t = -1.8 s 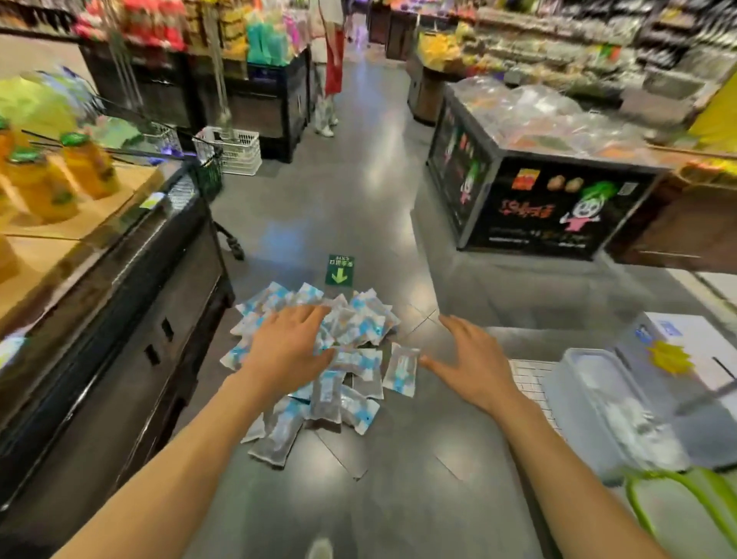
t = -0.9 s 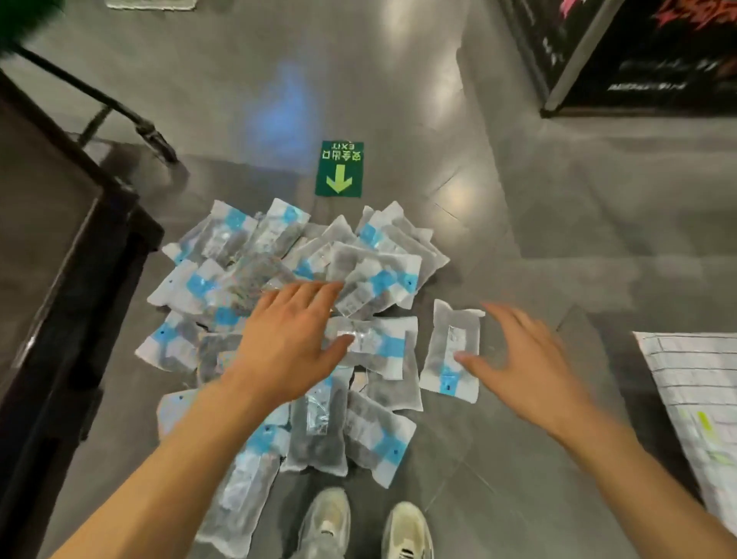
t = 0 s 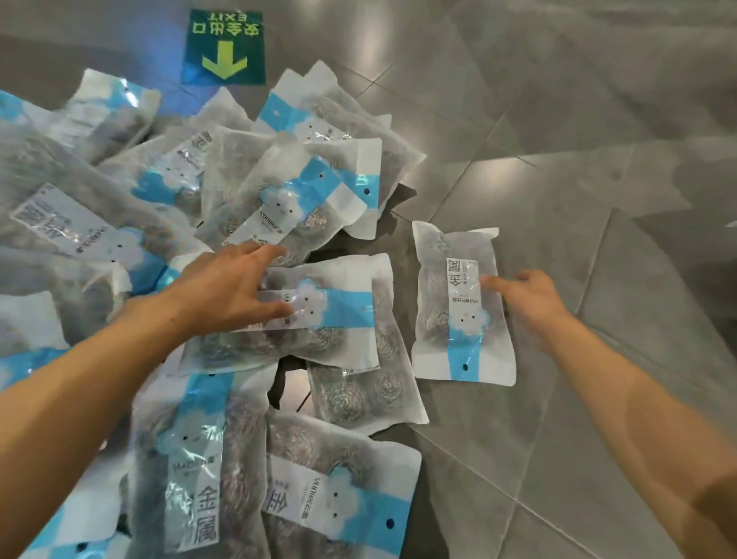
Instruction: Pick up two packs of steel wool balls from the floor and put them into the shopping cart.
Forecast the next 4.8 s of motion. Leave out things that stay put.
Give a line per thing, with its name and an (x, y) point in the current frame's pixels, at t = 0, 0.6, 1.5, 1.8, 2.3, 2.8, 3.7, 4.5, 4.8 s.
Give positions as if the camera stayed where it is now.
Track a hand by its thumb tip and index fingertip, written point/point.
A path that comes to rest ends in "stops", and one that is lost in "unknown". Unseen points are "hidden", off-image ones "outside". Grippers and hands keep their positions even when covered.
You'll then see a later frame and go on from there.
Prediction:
pack of steel wool balls: (463, 304) (443, 304) hidden hidden hidden hidden hidden hidden hidden
left hand: (298, 312)/(284, 246) (290, 345)/(287, 293) unknown
right hand: (479, 275)/(512, 277) (427, 283)/(436, 282) unknown

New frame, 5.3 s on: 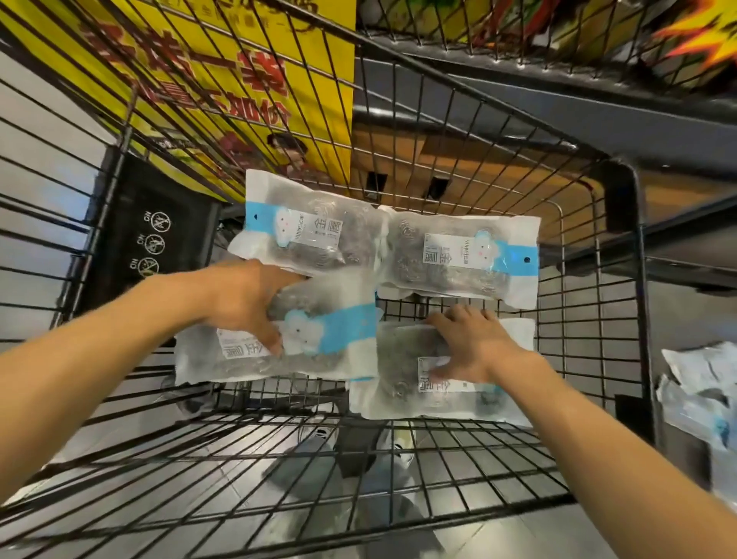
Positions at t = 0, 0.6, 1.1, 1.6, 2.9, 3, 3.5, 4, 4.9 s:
pack of steel wool balls: (443, 371) (462, 369) stops
pack of steel wool balls: (280, 331) (296, 350) (296, 350) hidden hidden hidden hidden hidden hidden
left hand: (279, 356)/(306, 306) (312, 330)/(324, 281) unknown
right hand: (425, 374)/(428, 318) (447, 309)/(476, 259) unknown

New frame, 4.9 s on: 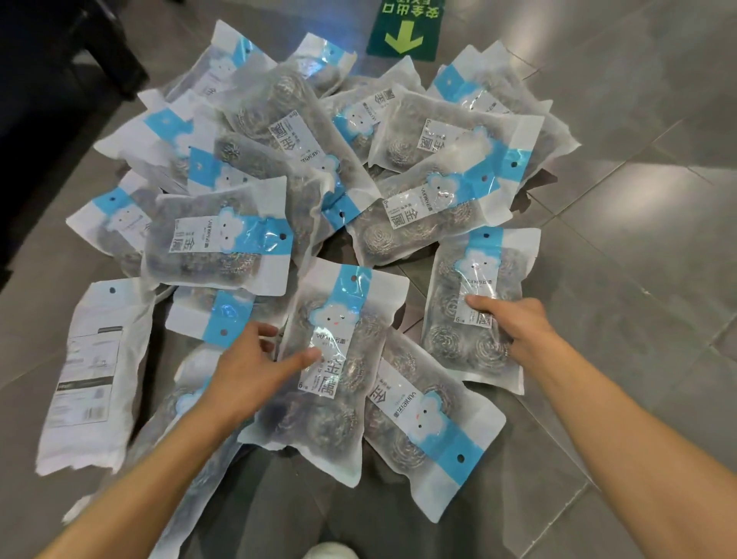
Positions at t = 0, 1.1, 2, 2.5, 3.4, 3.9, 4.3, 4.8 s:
pack of steel wool balls: (478, 305) (645, 226) hidden hidden hidden hidden hidden hidden
pack of steel wool balls: (328, 363) (449, 150) hidden hidden hidden hidden hidden hidden
left hand: (321, 352)/(279, 334) (437, 229)/(419, 192) unknown
right hand: (460, 302)/(478, 307) (617, 245)/(624, 220) unknown

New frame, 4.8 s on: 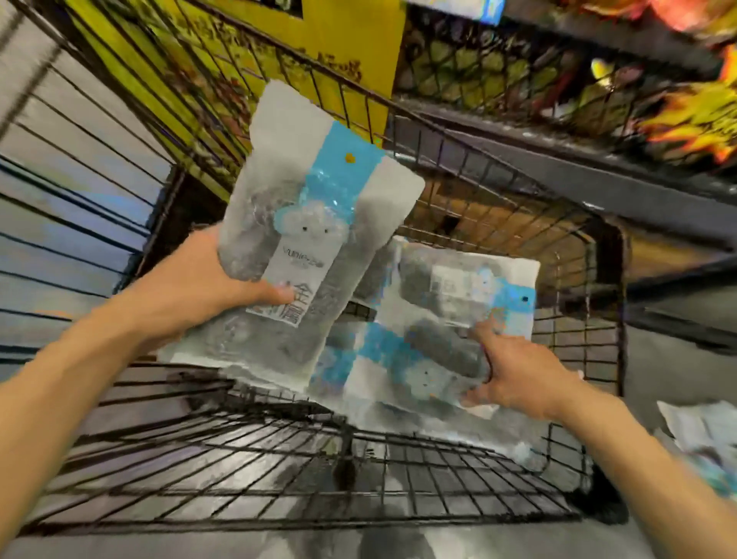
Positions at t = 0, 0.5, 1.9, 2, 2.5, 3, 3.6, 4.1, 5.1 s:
pack of steel wool balls: (443, 378) (450, 396) (473, 410) stops
pack of steel wool balls: (297, 248) (289, 328) (350, 405) stops
left hand: (294, 297)/(298, 244) (263, 354)/(294, 318) unknown

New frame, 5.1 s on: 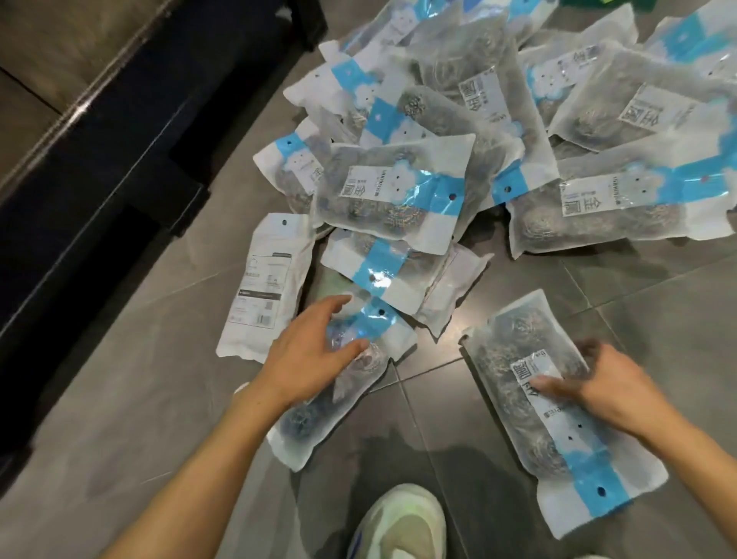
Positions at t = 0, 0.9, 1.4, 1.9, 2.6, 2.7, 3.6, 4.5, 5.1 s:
pack of steel wool balls: (555, 409) (565, 392) hidden hidden hidden hidden hidden hidden hidden
pack of steel wool balls: (336, 380) (361, 382) hidden hidden hidden hidden hidden hidden hidden
left hand: (369, 339)/(351, 292) (384, 381)/(359, 323) unknown
right hand: (522, 389)/(566, 358) (533, 379)/(560, 342) unknown

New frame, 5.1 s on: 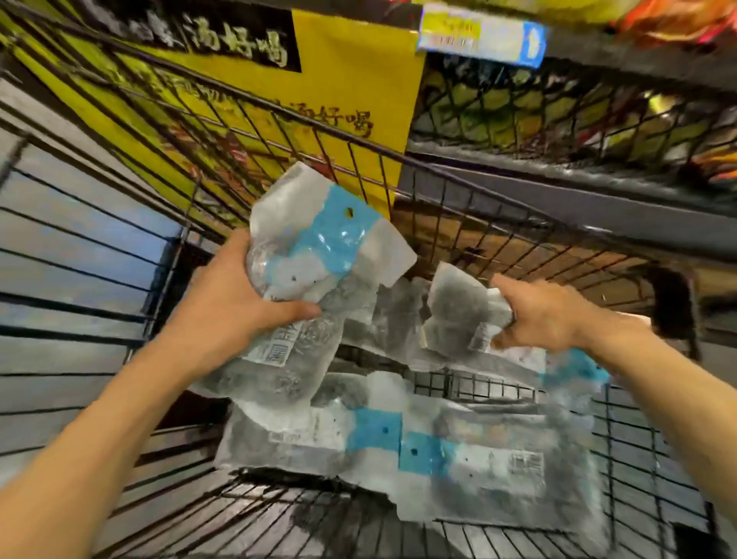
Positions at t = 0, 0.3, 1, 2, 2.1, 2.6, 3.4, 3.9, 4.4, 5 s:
pack of steel wool balls: (297, 297) (320, 303) (349, 295) hidden hidden hidden hidden hidden hidden hidden
left hand: (328, 315)/(286, 240) (339, 325)/(320, 256) (351, 299)/(367, 252) unknown
right hand: (488, 348)/(495, 301) (483, 335)/(483, 284) (523, 318)/(551, 272) unknown

